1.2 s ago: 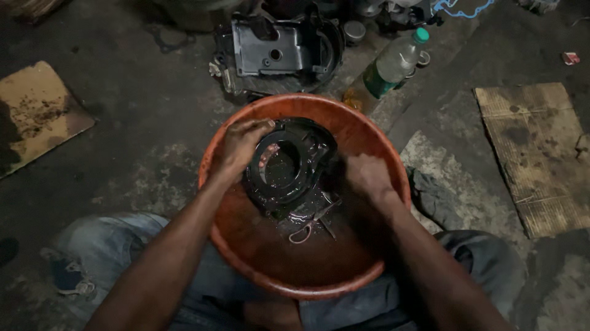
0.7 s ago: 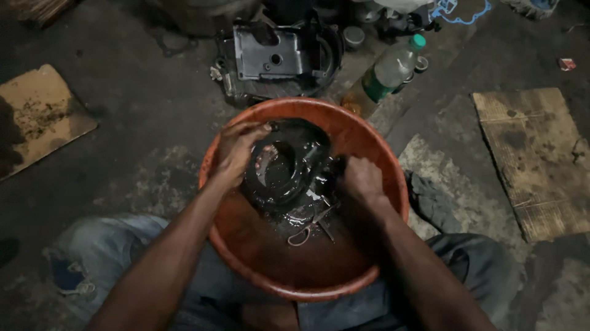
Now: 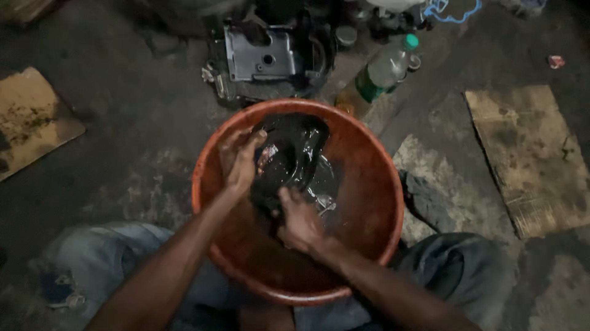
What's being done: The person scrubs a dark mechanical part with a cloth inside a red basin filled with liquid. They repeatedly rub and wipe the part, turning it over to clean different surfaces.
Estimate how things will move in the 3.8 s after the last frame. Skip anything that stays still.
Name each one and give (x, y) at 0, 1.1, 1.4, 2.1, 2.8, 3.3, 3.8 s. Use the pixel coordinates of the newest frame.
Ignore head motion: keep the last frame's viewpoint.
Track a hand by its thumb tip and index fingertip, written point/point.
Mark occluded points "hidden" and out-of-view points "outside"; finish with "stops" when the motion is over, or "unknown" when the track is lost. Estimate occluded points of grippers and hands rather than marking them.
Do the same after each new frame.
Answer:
black round engine cover: (288, 160) (290, 154) (289, 154) (286, 175) (282, 169) (287, 170) (274, 176)
dark scrubbing cloth: (277, 217) (286, 207) (289, 203) (326, 187) (273, 212) (271, 197) (332, 168)
left hand: (259, 132)/(261, 129) (266, 135)/(264, 134) (269, 137)/(262, 134) (261, 135)/(269, 140) (256, 133)/(264, 140) (258, 136)/(265, 145) (252, 109)/(267, 116)
right hand: (282, 209)/(291, 184) (298, 215)/(301, 191) (301, 206)/(301, 180) (332, 179)/(335, 158) (287, 210)/(268, 195) (281, 200)/(262, 188) (336, 167)/(337, 154)

